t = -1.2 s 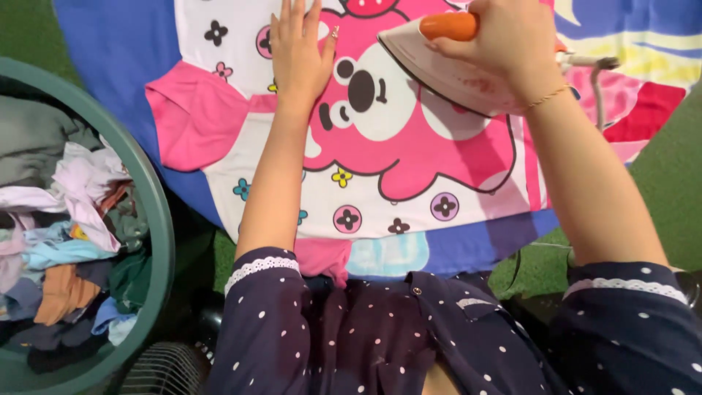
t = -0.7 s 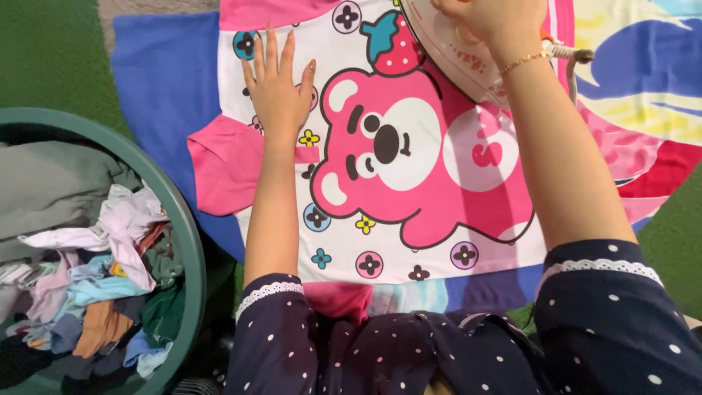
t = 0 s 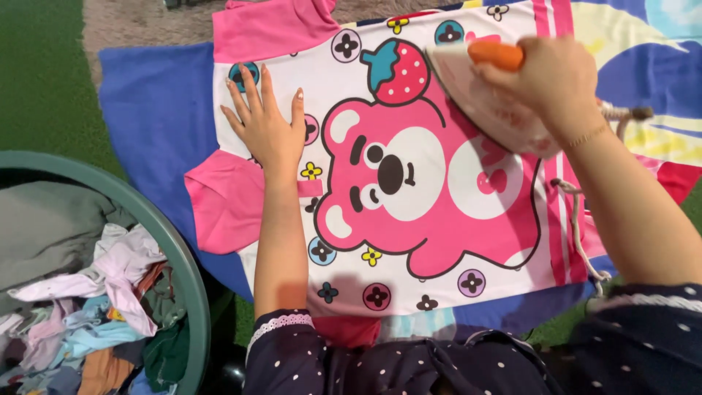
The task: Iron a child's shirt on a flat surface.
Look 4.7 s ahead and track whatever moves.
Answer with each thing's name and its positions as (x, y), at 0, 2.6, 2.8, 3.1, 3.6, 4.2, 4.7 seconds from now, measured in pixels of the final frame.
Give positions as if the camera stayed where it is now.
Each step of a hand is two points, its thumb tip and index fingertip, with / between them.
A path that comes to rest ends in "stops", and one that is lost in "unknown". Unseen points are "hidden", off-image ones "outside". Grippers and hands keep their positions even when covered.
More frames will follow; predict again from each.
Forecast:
pink and white bear shirt: (395, 170) (395, 170) (395, 170) (395, 170) (399, 184) (415, 267) (408, 296)
white iron with orange handle: (494, 93) hidden hidden outside (698, 71) stops
left hand: (299, 92)/(263, 66) (252, 108)/(231, 97) (271, 205)/(237, 201) (272, 273)/(236, 289) (259, 251)/(257, 242) (226, 329)/(221, 292) (315, 233)/(281, 214)

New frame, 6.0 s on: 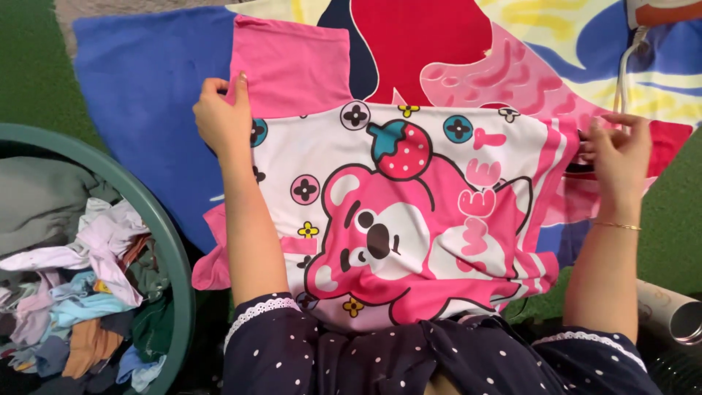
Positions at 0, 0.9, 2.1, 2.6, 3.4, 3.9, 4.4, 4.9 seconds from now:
pink and white bear shirt: (382, 219) (392, 206) (376, 214) stops
white iron with orange handle: (665, 12) (665, 12) hidden hidden (296, 140) (263, 76) (251, 61) (241, 132)
left hand: (239, 73)/(225, 86) outside (171, 78)/(168, 91) (232, 160)/(216, 168) (210, 151)/(203, 163) (206, 150)/(203, 168) (207, 152)/(205, 169) (226, 168)/(214, 183)
right hand: (598, 122)/(614, 117) (441, 89)/(451, 69) unknown

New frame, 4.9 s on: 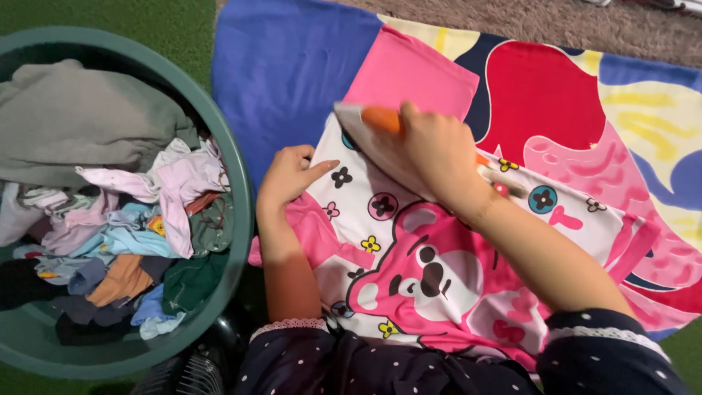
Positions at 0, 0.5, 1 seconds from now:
white iron with orange handle: (397, 148) (401, 175) (397, 134)
right hand: (379, 130)/(413, 125) (380, 181)/(417, 169) (370, 124)/(405, 113)

